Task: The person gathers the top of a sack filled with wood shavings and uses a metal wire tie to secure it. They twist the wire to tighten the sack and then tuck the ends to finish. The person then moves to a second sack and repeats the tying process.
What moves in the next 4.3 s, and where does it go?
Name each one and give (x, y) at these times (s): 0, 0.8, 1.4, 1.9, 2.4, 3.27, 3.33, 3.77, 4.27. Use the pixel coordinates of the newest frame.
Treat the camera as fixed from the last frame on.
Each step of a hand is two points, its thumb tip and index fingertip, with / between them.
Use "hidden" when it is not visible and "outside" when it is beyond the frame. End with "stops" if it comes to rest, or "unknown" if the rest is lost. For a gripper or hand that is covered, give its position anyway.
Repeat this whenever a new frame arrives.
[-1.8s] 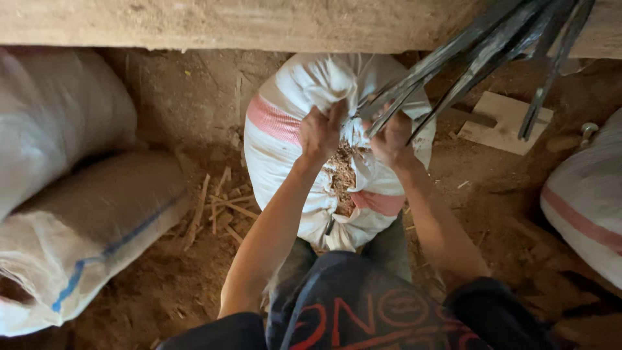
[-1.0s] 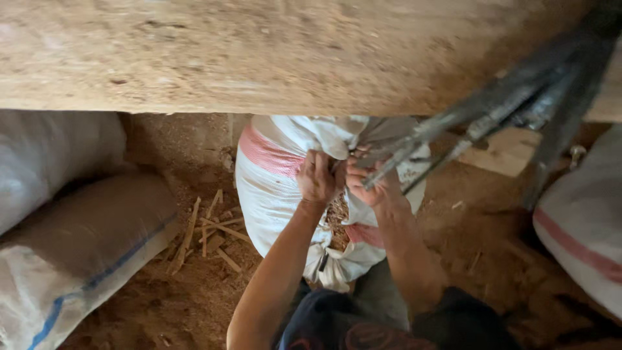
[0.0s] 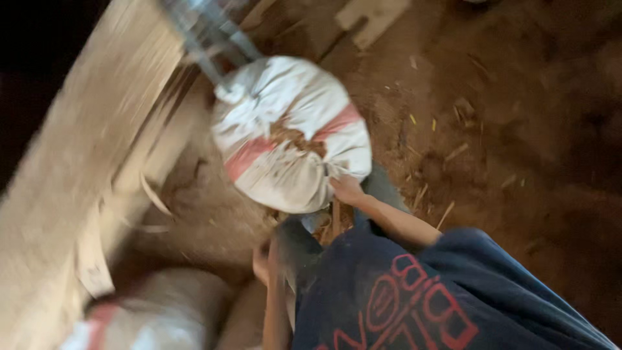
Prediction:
tied white sack with red stripe: (292, 136) (293, 137) (287, 145) (292, 146) (347, 149) (457, 75) (455, 75) (445, 81) (447, 77)
left hand: (274, 240)/(270, 241) (281, 151)/(264, 147) (252, 82)/(251, 89) (251, 101)/(254, 104) (277, 154)/(278, 153) (350, 171)/(339, 170) (336, 186)/(325, 187) (321, 180)/(313, 186) outside
right hand: (331, 182)/(334, 182) (336, 156)/(336, 153) (344, 148)/(337, 150) (340, 176)/(334, 175) (405, 234)/(395, 238) (523, 73)/(522, 75) (517, 78)/(518, 79) (477, 113)/(478, 120) (415, 71)/(420, 68)

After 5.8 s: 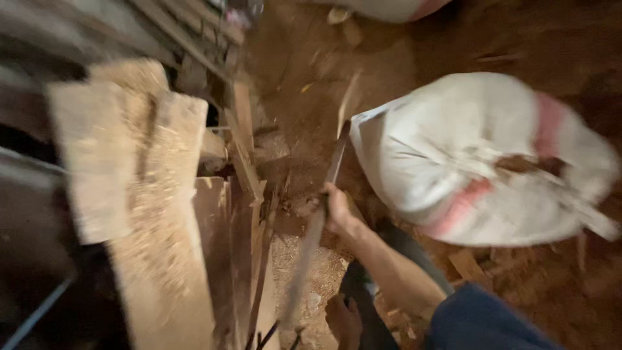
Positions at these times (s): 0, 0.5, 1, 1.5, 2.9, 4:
tied white sack with red stripe: (481, 160) (481, 160) (481, 160) (481, 160) (489, 162) (473, 146)
wooden shovel with flat blade: (332, 175) (429, 291) (464, 346) (530, 328) (557, 198) (557, 198)
left hand: (351, 299)/(340, 296) (329, 346)/(319, 338) (324, 340)/(315, 328) (342, 326)/(334, 318) (477, 167)/(455, 152) (392, 179)/(406, 201)
right hand: (320, 190)/(320, 194) outside outside outside (571, 231)/outside (621, 207)/(605, 219)

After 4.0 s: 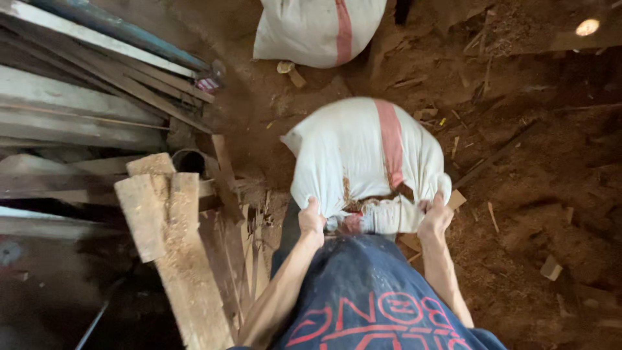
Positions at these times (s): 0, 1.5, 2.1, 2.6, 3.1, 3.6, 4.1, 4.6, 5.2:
tied white sack with red stripe: (367, 163) (496, 160) (441, 124) hidden hidden hidden hidden hidden hidden
left hand: (312, 194)/(322, 206) (435, 163)/(428, 161) (447, 155)/(443, 156) (460, 154)/(445, 158) (489, 175)/(467, 165) (445, 269)/(431, 253) outside outside outside
right hand: (440, 191)/(431, 199) (393, 274)/(388, 273) (376, 249)/(368, 245) (411, 258)/(407, 255) (356, 225)/(354, 220) (328, 251)/(328, 248) outside outside outside

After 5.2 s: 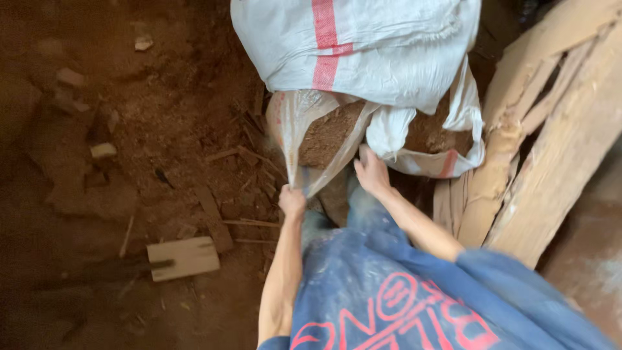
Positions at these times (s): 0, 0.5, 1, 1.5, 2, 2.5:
open beige sack with blue stripe: (316, 138) (328, 126) (318, 129) (322, 117) (302, 142) (254, 302)
empty white sack with red stripe: (355, 49) (378, 28) (370, 3) (370, 3) (370, 3) hidden
left hand: (297, 190)/(295, 187) (298, 181)/(296, 182) (289, 172)/(293, 168) (316, 156)/(313, 162) (299, 245)/(306, 241) outside
right hand: (357, 162)/(362, 151) (384, 37)/(385, 40) (368, 107)/(381, 105) (324, 73)/(335, 88) (257, 103)/(267, 115) (141, 301)/(156, 299)

